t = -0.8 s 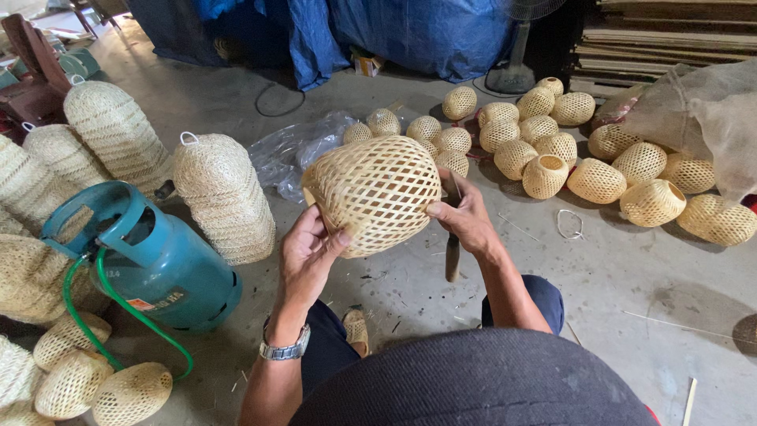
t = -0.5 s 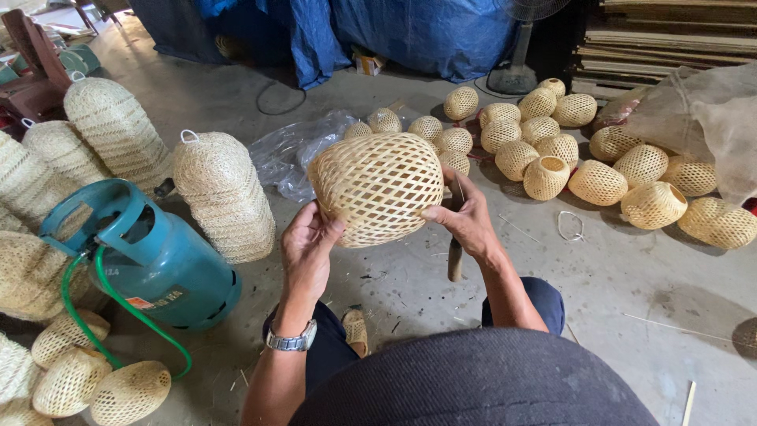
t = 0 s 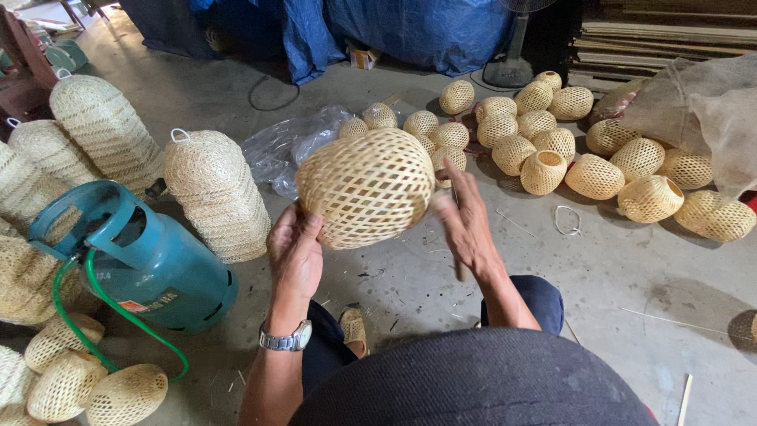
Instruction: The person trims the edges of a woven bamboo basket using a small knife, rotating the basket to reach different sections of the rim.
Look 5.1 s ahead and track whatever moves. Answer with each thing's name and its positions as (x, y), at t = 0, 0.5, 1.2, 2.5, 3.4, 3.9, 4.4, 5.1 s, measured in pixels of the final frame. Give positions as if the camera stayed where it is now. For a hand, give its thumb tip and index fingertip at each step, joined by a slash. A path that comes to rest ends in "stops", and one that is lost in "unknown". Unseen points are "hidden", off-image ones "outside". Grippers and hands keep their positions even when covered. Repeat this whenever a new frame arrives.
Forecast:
woven bamboo basket: (365, 188) (338, 169) (330, 175) (314, 177) (349, 195) (357, 181) (364, 181) (373, 185)
small knife with wooden handle: (458, 243) (414, 231) (454, 262) hidden (449, 226) (449, 223) (447, 231) (443, 243)
left hand: (314, 216)/(319, 200) (311, 223)/(306, 202) (314, 233)/(302, 212) (335, 243)/(316, 225) (323, 253)/(315, 229) (311, 224)/(314, 233) (337, 235)/(325, 211) (347, 235)/(351, 228)
right hand: (434, 200)/(447, 155) (393, 233)/(413, 179) (393, 223)/(394, 191) (380, 232)/(379, 202) (423, 201)/(414, 159) (412, 215)/(420, 173) (422, 200)/(423, 167) (440, 190)/(428, 178)

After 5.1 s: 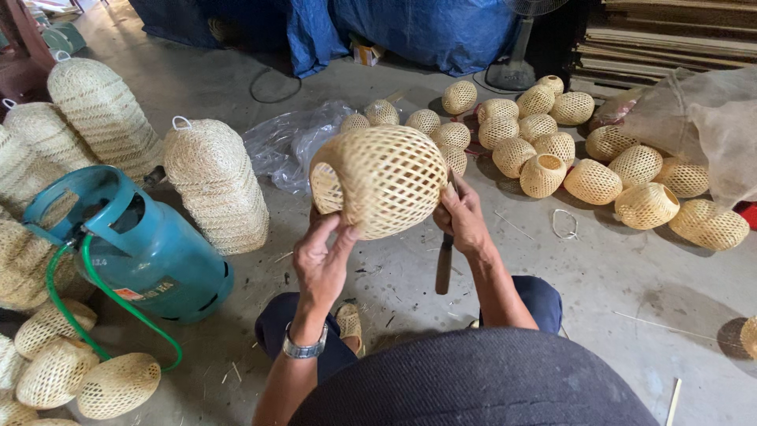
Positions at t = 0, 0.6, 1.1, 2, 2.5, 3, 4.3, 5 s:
woven bamboo basket: (378, 181) (394, 186) (388, 183) (377, 197) (395, 200) (375, 182) (385, 191) (400, 169)
small knife with wooden handle: (447, 241) (413, 270) (410, 269) (429, 259) (455, 247) (454, 250) (465, 204) (474, 198)
left hand: (352, 230)/(355, 224) (398, 237)/(376, 207) (386, 232)/(365, 204) (363, 232)/(354, 208) (372, 236)/(372, 228) (370, 238)/(363, 230) (368, 257)/(354, 259) (355, 210)/(356, 206)
right hand: (446, 189)/(433, 175) (429, 193)/(397, 197) (441, 195)/(418, 198) (446, 201)/(424, 205) (476, 202)/(441, 200) (449, 209)/(448, 187) (446, 191)/(443, 152) (445, 197)/(461, 150)

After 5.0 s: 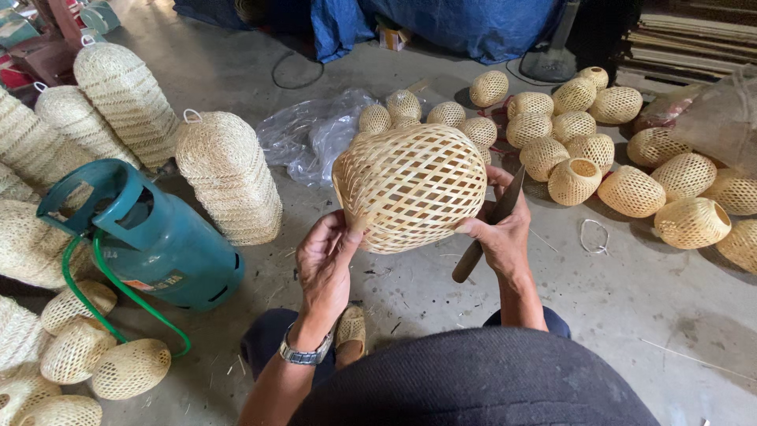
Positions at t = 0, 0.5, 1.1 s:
woven bamboo basket: (409, 188) (404, 191) (339, 203)
small knife with wooden handle: (490, 225) (485, 226) (453, 251)
left hand: (356, 232)/(358, 226) (361, 234)/(361, 218) (322, 247)/(319, 223)
right hand: (457, 223)/(481, 169) (457, 222)/(477, 171) (439, 214)/(432, 204)

